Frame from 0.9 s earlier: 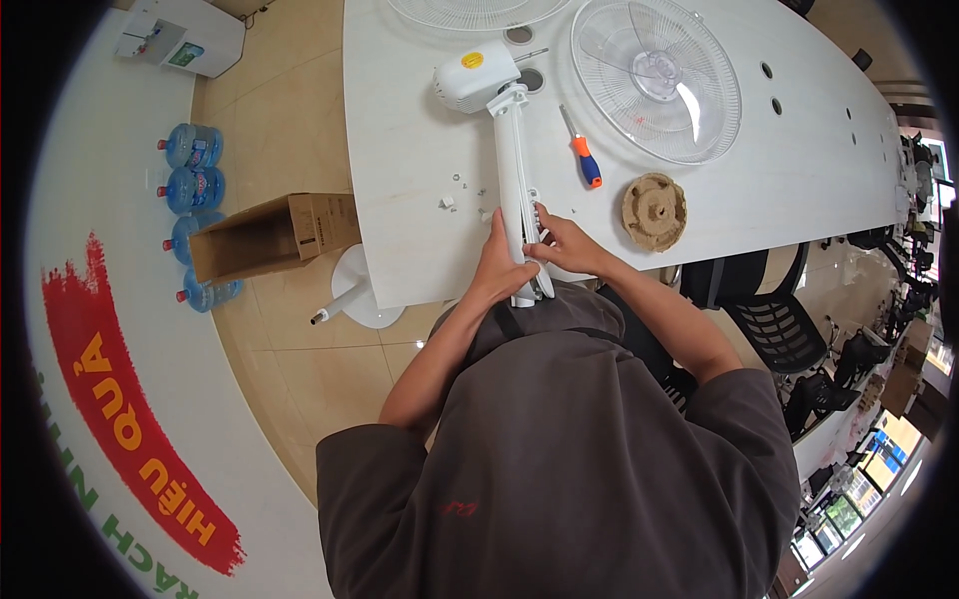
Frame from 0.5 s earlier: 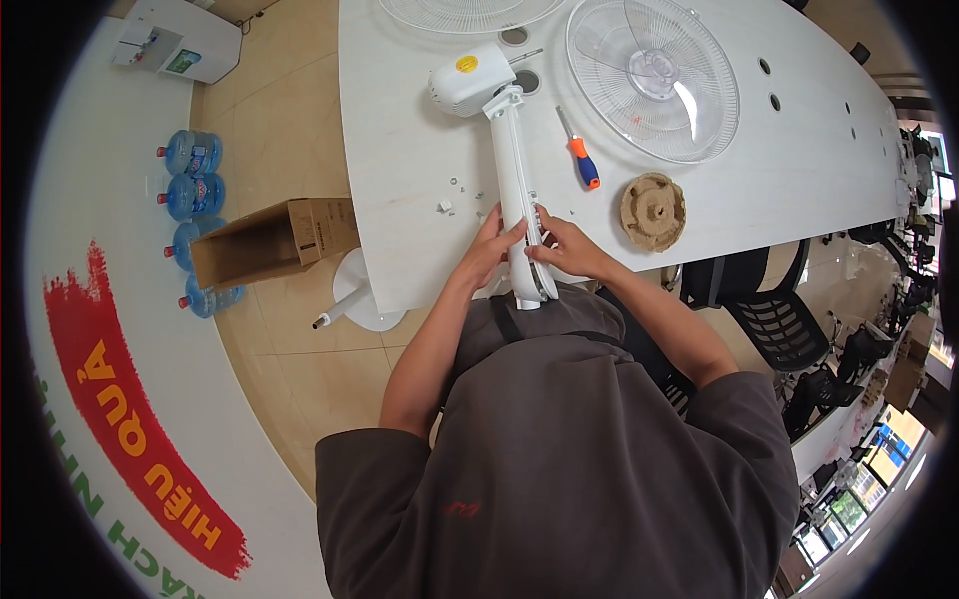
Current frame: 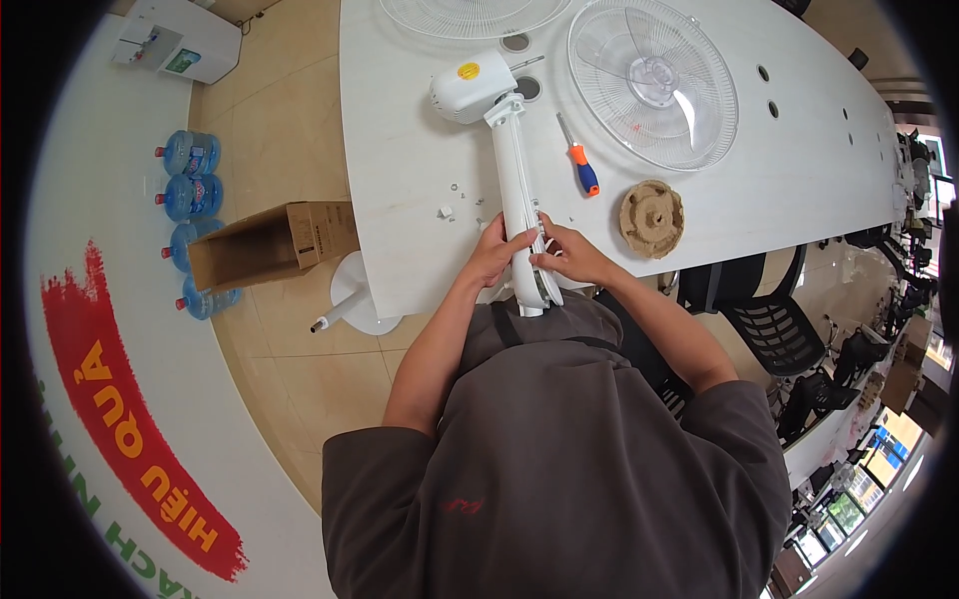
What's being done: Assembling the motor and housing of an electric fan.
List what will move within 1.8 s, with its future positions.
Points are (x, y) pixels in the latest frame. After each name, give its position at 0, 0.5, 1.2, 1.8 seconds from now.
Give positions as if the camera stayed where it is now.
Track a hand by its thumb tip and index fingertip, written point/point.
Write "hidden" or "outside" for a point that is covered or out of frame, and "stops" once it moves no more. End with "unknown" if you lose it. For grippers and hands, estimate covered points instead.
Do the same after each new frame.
right hand: (533, 261)/(540, 215) (532, 255)/(538, 211) (519, 218)/(515, 198) (520, 220)/(511, 204)

